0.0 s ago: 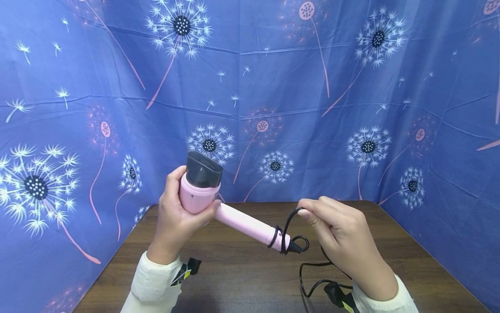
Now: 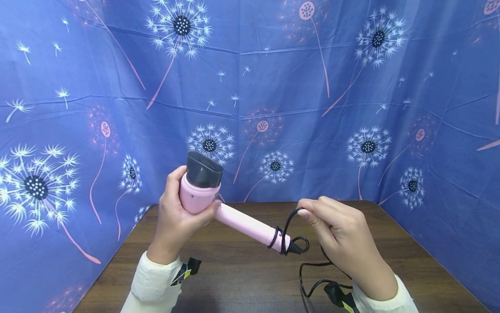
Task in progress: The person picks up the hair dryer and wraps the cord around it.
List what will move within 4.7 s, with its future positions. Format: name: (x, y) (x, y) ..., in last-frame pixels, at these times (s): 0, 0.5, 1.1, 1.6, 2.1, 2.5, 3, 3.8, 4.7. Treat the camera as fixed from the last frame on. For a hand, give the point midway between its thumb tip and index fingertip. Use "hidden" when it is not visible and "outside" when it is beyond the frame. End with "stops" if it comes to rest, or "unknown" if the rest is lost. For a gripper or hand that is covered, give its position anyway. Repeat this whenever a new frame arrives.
pink hair dryer with black cord: (226, 213) (227, 215) (226, 217) (226, 218) (226, 216) (224, 215) (222, 208) (216, 199) (207, 189)
left hand: (209, 187) (210, 189) (210, 189) (209, 188) (209, 188) (206, 185) (203, 182) (195, 177) (186, 174)
right hand: (305, 213) (304, 211) (302, 211) (301, 212) (298, 215) (295, 216) (293, 214) (297, 219) (289, 215)

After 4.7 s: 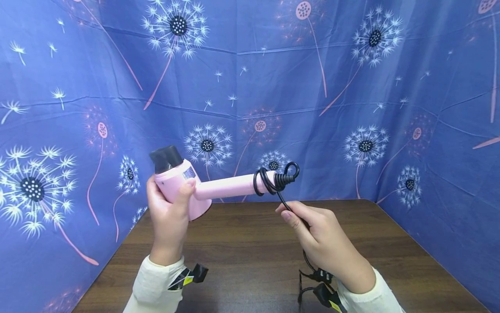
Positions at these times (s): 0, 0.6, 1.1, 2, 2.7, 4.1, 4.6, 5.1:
pink hair dryer with black cord: (204, 190) (188, 184) (185, 183) (183, 182) (188, 182) (192, 183) (199, 189) (207, 195)
left hand: (183, 175) (168, 172) (165, 172) (161, 172) (166, 172) (167, 174) (175, 175) (186, 177)
right hand: (286, 214) (283, 217) (284, 216) (291, 219) (292, 217) (279, 242) (280, 240) (285, 233)

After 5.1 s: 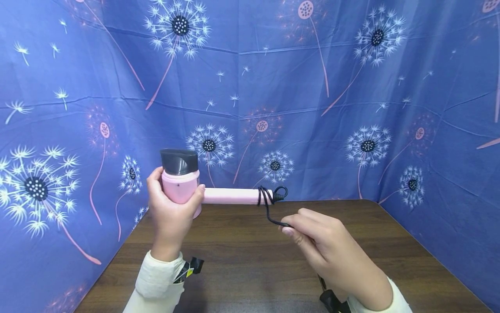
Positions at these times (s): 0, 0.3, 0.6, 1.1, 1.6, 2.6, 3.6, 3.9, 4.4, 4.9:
pink hair dryer with black cord: (209, 195) (216, 201) (222, 205) (224, 209) (226, 212) (228, 218) (227, 219) (225, 218) (223, 213) (221, 205)
left hand: (188, 177) (196, 179) (203, 182) (207, 185) (210, 187) (216, 191) (213, 191) (211, 190) (209, 187) (203, 183)
right hand: (287, 233) (290, 229) (294, 223) (295, 221) (296, 218) (295, 216) (290, 217) (288, 220) (286, 221) (285, 226)

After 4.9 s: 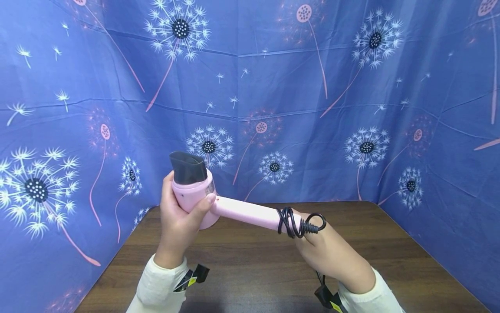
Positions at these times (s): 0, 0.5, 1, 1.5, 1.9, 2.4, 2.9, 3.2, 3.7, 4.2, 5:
pink hair dryer with black cord: (220, 206) (215, 199) (210, 196) (207, 195) (207, 194) (206, 194) (204, 194) (203, 193) (205, 193) (210, 197) (219, 203)
left hand: (203, 184) (196, 179) (190, 177) (188, 176) (188, 176) (187, 176) (185, 176) (184, 175) (185, 176) (191, 178) (201, 182)
right hand: (284, 226) (281, 228) (279, 232) (284, 242) (289, 244) (288, 245) (287, 246) (288, 244) (288, 242) (292, 238) (298, 224)

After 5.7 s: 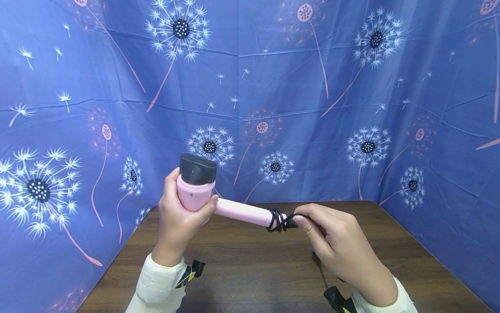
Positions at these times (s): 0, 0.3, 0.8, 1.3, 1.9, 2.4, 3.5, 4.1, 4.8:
pink hair dryer with black cord: (222, 206) (223, 208) (225, 210) (225, 212) (227, 215) (226, 217) (224, 221) (222, 218) (218, 213)
left hand: (206, 184) (207, 185) (210, 187) (211, 189) (213, 191) (213, 192) (210, 194) (207, 192) (200, 190)
right hand: (299, 220) (298, 220) (299, 219) (299, 220) (300, 219) (298, 221) (297, 229) (295, 225) (290, 226)

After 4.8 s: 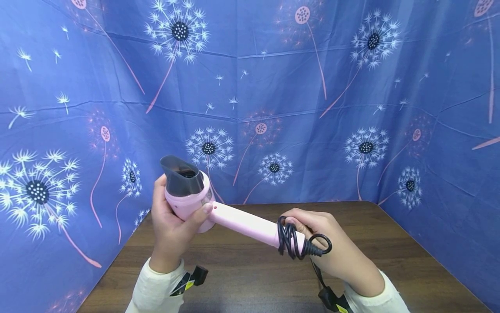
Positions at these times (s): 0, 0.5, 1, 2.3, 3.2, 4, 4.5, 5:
pink hair dryer with black cord: (217, 213) (214, 207) (210, 202) (204, 195) (199, 192) (214, 201) (222, 211) (226, 218)
left hand: (199, 190) (195, 185) (191, 181) (184, 178) (177, 176) (195, 181) (207, 188) (211, 193)
right hand: (289, 226) (285, 222) (295, 229) (290, 236) (282, 233) (297, 227) (301, 218) (303, 215)

